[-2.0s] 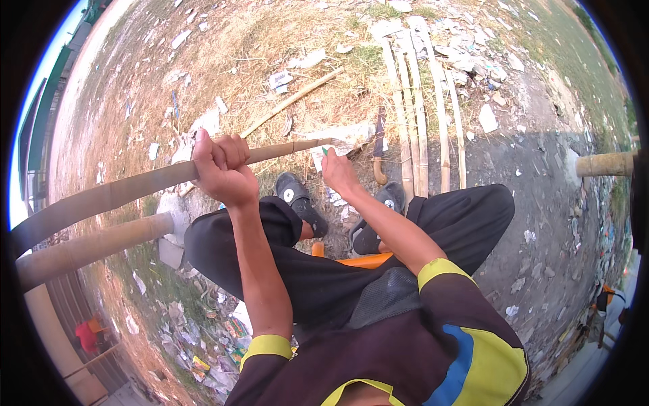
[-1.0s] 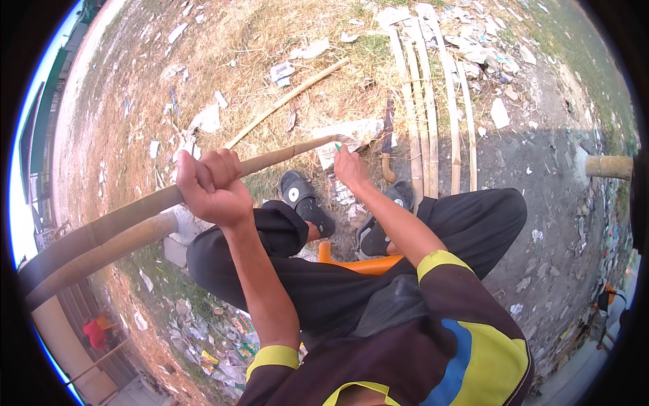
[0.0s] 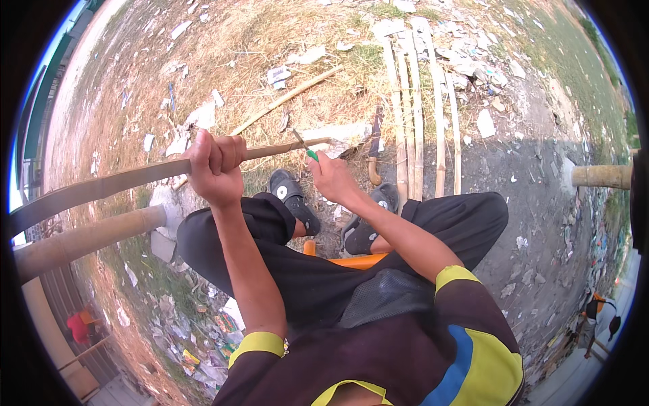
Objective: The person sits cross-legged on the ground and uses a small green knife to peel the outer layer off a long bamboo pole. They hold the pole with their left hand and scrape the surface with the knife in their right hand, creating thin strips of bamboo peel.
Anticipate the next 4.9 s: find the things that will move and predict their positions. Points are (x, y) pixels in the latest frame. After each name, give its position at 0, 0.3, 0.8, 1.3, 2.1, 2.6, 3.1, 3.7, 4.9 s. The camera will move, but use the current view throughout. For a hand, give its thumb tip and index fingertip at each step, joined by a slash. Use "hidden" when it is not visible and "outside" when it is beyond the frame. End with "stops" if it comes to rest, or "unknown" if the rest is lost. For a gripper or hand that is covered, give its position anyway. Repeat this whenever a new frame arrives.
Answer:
small green-handled knife: (308, 151) (310, 151) (331, 154) (308, 149) (307, 151) (310, 148) (316, 153) (324, 148) (332, 160)
left hand: (197, 136)/(207, 170) (210, 141)/(212, 176) (205, 133)/(212, 167) (193, 132)/(208, 167) (200, 129)/(211, 164) (198, 130)/(211, 164) (191, 132)/(206, 165) (226, 144)/(219, 173) (212, 140)/(210, 168)
right hand: (312, 159)/(319, 163) (313, 163)/(321, 165) (329, 160)/(337, 164) (306, 159)/(313, 158) (307, 161)/(316, 161) (315, 160)/(323, 161) (314, 160)/(320, 164) (324, 154)/(332, 159) (330, 162)/(337, 165)

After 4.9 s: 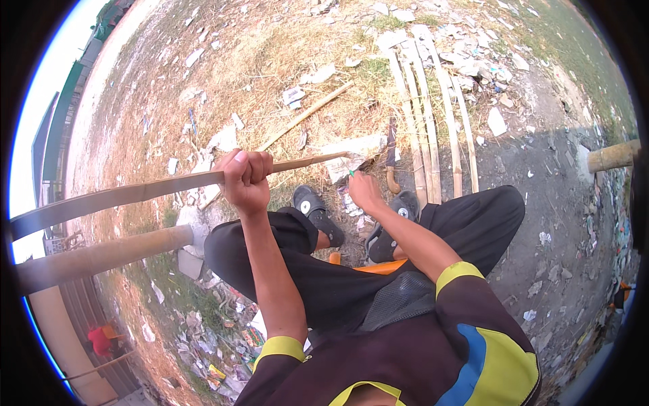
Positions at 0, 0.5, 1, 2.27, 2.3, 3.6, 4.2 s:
long split bamboo pole: (218, 178) (208, 172) (211, 173) (221, 169) (222, 173) (217, 169) (251, 110)
small green-handled knife: (351, 173) (347, 161) (328, 160) (341, 160) (333, 160) (358, 166) (354, 161)
left hand: (237, 155)/(236, 180) (217, 143)/(228, 173) (220, 145)/(229, 174) (240, 148)/(238, 175) (241, 149)/(239, 176) (225, 143)/(237, 172) (250, 71)/(252, 111)
right hand: (349, 174)/(356, 177) (347, 165)/(354, 170) (329, 168)/(336, 172) (335, 168)/(343, 171) (335, 166)/(343, 169) (355, 169)/(362, 174) (356, 158)/(353, 171)

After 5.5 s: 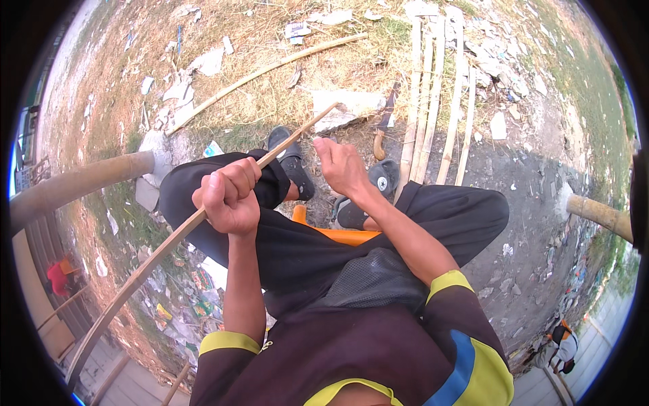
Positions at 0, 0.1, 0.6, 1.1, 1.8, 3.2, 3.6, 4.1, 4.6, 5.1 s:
long split bamboo pole: (201, 214) (198, 210) (195, 202) (203, 191) (214, 172) (188, 149) (210, 149) (198, 74) (232, 125) (227, 172)
small green-handled knife: (314, 141) (311, 141) (306, 131) (322, 128) (323, 124) (306, 111) (341, 137) (351, 114) (333, 116) (319, 128)
left hand: (212, 176)/(226, 203) (208, 175)/(223, 200) (200, 163)/(218, 188) (220, 154)/(226, 182) (236, 138)/(238, 170) (199, 112)/(214, 145) (225, 112)/(235, 147) (204, 60)/(222, 58) (266, 84)/(277, 102) (245, 129)/(263, 153)
right hand: (320, 138)/(325, 154) (316, 141)/(320, 156) (308, 135)/(319, 151) (328, 128)/(328, 146) (329, 119)/(332, 140) (313, 110)/(319, 139) (345, 134)/(348, 150) (352, 118)/(351, 130) (334, 125)/(339, 132) (319, 136)/(327, 138)

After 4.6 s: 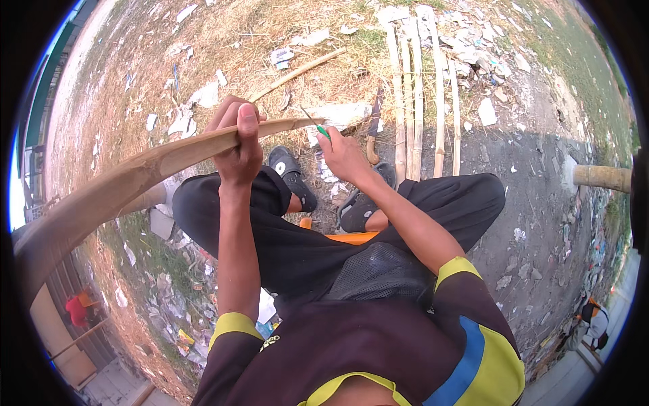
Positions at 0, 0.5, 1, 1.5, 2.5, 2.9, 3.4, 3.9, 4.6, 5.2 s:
long split bamboo pole: (225, 139) (225, 177) (198, 162) (238, 178) (238, 178) (239, 175) (234, 172) (226, 172) (218, 162) (219, 166)
small green-handled knife: (319, 128) (309, 141) (320, 125) (320, 137) (327, 132) (353, 131) (320, 136) (312, 140) (316, 132) (317, 131)
left hand: (246, 103)/(259, 118) (235, 140)/(254, 161) (193, 154)/(231, 141) (260, 164)/(263, 176) (269, 161)/(260, 172) (270, 159)/(261, 170) (263, 154)/(257, 167) (248, 143)/(248, 165) (239, 136)/(245, 159) (241, 140)/(243, 162)
right hand: (321, 136)/(328, 142) (310, 147)/(318, 148) (321, 131)/(329, 132) (321, 144)/(329, 144) (332, 137)/(340, 139) (352, 138)/(358, 140) (322, 143)/(329, 145) (314, 147)/(321, 148) (316, 138)/(324, 137) (320, 137)/(327, 138)

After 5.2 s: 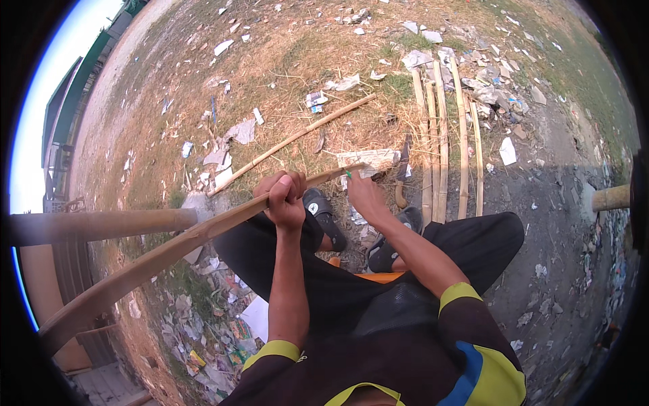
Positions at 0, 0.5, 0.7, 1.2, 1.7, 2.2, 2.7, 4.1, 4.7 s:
long split bamboo pole: (263, 201) (249, 202) (251, 200) (257, 202) (252, 203) (253, 204) (256, 201) (250, 203) (261, 203)
small green-handled knife: (349, 175) (354, 174) (355, 172) (369, 177) (342, 172) (342, 176) (354, 170) (355, 171) (372, 173)
left hand: (285, 180)/(284, 200) (271, 178)/(273, 199) (275, 175)/(276, 195) (279, 180)/(277, 199) (271, 174)/(273, 196) (278, 185)/(274, 201) (276, 183)/(274, 200) (266, 177)/(270, 198) (282, 183)/(279, 200)
right hand: (351, 181)/(357, 181) (355, 181)/(361, 181) (358, 175)/(364, 178) (368, 178)/(373, 184) (345, 169)/(352, 182) (347, 180)/(357, 191) (356, 170)/(364, 184) (357, 172)/(362, 184) (374, 173)/(378, 186)

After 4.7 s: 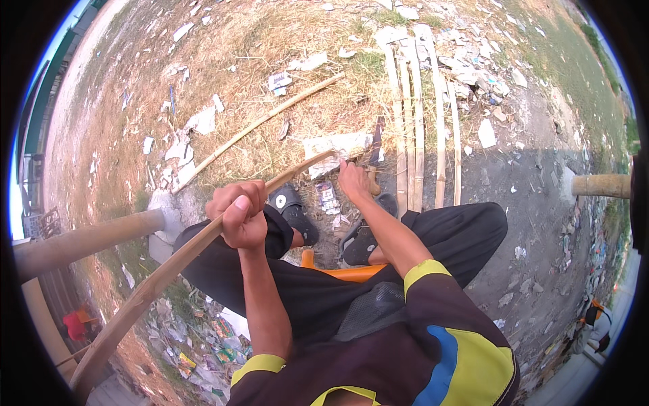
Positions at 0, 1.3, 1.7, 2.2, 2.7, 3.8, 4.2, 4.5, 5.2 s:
long split bamboo pole: (218, 224) (216, 224) (203, 220) (203, 220) (209, 223) (228, 226) (246, 229) (248, 228) (247, 223)
small green-handled knife: (342, 160) (328, 159) (329, 155) (333, 162) (326, 162) (314, 172) (318, 171) (322, 173) (328, 169)
left hand: (238, 199)/(238, 216) (245, 210)/(240, 216) (226, 198)/(227, 213) (223, 195)/(224, 214) (231, 203)/(229, 216) (236, 225)/(267, 213) (263, 213)/(271, 225) (279, 209)/(267, 224) (278, 207)/(265, 220)
right hand: (343, 160)/(349, 173) (329, 158)/(334, 174) (332, 155)/(336, 172) (337, 163)/(340, 178) (328, 160)/(328, 174) (321, 172)/(326, 191) (323, 171)/(330, 188) (326, 172)/(335, 193) (332, 168)/(341, 191)

